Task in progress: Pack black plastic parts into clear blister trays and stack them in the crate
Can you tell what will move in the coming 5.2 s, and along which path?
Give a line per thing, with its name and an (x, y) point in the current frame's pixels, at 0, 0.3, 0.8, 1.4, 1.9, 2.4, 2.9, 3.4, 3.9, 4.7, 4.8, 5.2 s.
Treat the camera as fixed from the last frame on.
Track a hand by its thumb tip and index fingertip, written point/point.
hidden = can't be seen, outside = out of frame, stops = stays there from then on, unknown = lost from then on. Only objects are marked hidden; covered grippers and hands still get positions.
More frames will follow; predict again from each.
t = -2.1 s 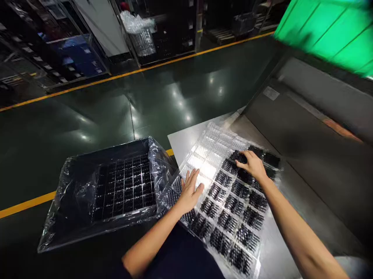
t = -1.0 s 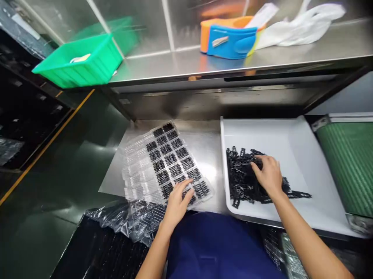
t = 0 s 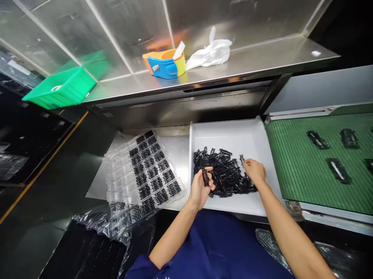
first stack of black plastic parts: (206, 177) (197, 188) (198, 195) (251, 196) (276, 201) (283, 201) (272, 190) (279, 196) stops
black plastic part: (242, 160) (205, 185) (209, 188) (268, 207) (294, 209) hidden hidden hidden hidden hidden hidden hidden
black plastic part: hidden hidden hidden (335, 171) (335, 171) (335, 171) (334, 171) (294, 193) hidden hidden hidden hidden
left hand: (204, 168)/(212, 168) (198, 177)/(206, 183) (199, 185)/(207, 188) (262, 193)/(263, 195) (286, 192)/(286, 197) (284, 189)/(294, 195) (283, 187)/(277, 182) (292, 202)/(289, 197) (288, 196)/(290, 194) (286, 196)/(288, 193) (287, 196)/(292, 194) (293, 197)/(292, 195)
right hand: (240, 156)/(242, 157) (211, 184)/(204, 182) (201, 194)/(206, 170) (269, 211)/(258, 193) (294, 227)/(285, 207) (280, 219)/(286, 207) (331, 171)/(332, 170) (294, 202)/(288, 175) (282, 186)/(276, 159) (290, 210)/(286, 193) (293, 212)/(291, 186) (290, 212)/(282, 184)

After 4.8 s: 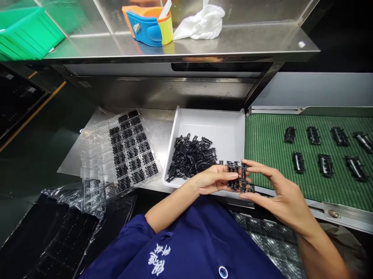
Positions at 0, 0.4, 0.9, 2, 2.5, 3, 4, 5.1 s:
first stack of black plastic parts: (237, 176) (236, 177) (235, 174) (235, 175) (230, 164) (235, 170) (238, 172) (217, 176)
black plastic part: (298, 162) (298, 162) (261, 189) hidden hidden hidden hidden hidden
black plastic part: (290, 134) (290, 134) (290, 134) (284, 134) (243, 162) hidden hidden hidden
left hand: (239, 176)/(247, 177) (245, 178)/(247, 178) (246, 179)/(247, 177) (246, 177)/(250, 176) (241, 164)/(242, 160) (243, 170)/(244, 167) (253, 175)/(253, 172) (225, 180)/(232, 174)
right hand: (242, 191)/(246, 169) (241, 191)/(241, 168) (269, 186)/(253, 182) (266, 141)/(274, 136) (250, 170)/(245, 159) (244, 181)/(248, 150) (305, 157)/(307, 158) (229, 190)/(229, 162)

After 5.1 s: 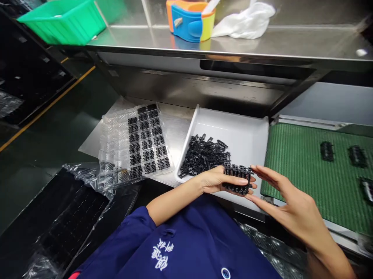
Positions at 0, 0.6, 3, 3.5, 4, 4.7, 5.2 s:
first stack of black plastic parts: (238, 179) (152, 157) hidden hidden hidden hidden hidden
second stack of black plastic parts: hidden hidden (222, 137) (201, 149) (166, 170) (204, 175) (216, 171)
left hand: (249, 184)/(254, 181) (154, 160)/(156, 144) (208, 151)/(208, 150) unknown
right hand: (250, 196)/(255, 167) (152, 156)/(149, 158) (220, 142)/(222, 144) unknown

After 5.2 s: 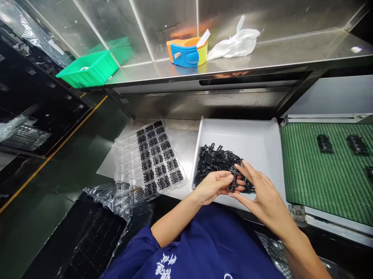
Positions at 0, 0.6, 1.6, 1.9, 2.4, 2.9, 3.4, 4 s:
second stack of black plastic parts: (234, 181) (243, 171) (257, 180) (259, 183) (253, 176) (253, 183) (256, 178) (249, 169)
black plastic part: hidden hidden (366, 170) (366, 170) (351, 171) (264, 175) hidden hidden
left hand: (236, 176)/(241, 179) (247, 172)/(249, 174) (259, 179)/(268, 184) (263, 180)/(271, 185) (261, 171)/(266, 176) (259, 183)/(264, 187) (259, 175)/(270, 182) (257, 166)/(264, 171)
right hand: (233, 189)/(243, 161) (297, 139)/(305, 142) (257, 195)/(269, 165) (257, 196)/(263, 168) (344, 172)/(343, 177) (263, 187)/(260, 171) (260, 190)/(275, 156) (284, 154)/(288, 145)

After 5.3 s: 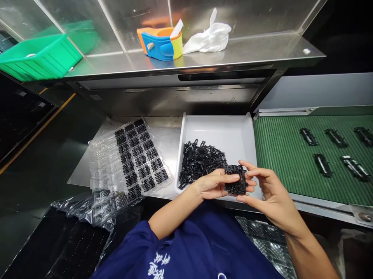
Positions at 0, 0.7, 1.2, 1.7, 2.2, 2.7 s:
second stack of black plastic parts: (235, 180) (234, 181) (228, 176) (227, 172) (227, 171) (222, 167)
black plastic part: (322, 165) (260, 187) (235, 175) (234, 168) hidden hidden
black plastic part: (308, 136) (308, 136) (308, 136) (308, 136) (308, 136) (289, 134)
left hand: (239, 179)/(248, 179) (245, 183)/(249, 181) (236, 173)/(239, 173) (236, 168)/(238, 168) (236, 170)/(242, 170) (232, 164)/(234, 162)
right hand: (236, 194)/(243, 177) (262, 186)/(255, 185) (234, 187)/(235, 164) (231, 182)/(251, 152) (232, 183)/(243, 150) (283, 133)/(284, 135)

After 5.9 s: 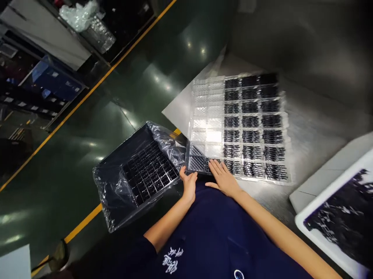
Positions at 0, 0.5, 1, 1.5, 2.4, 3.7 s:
clear blister tray of black parts: (236, 130) (242, 131) (269, 143) stops
left hand: (196, 171)/(186, 166) (217, 176)/(200, 161) unknown
right hand: (204, 183)/(208, 163) outside unknown

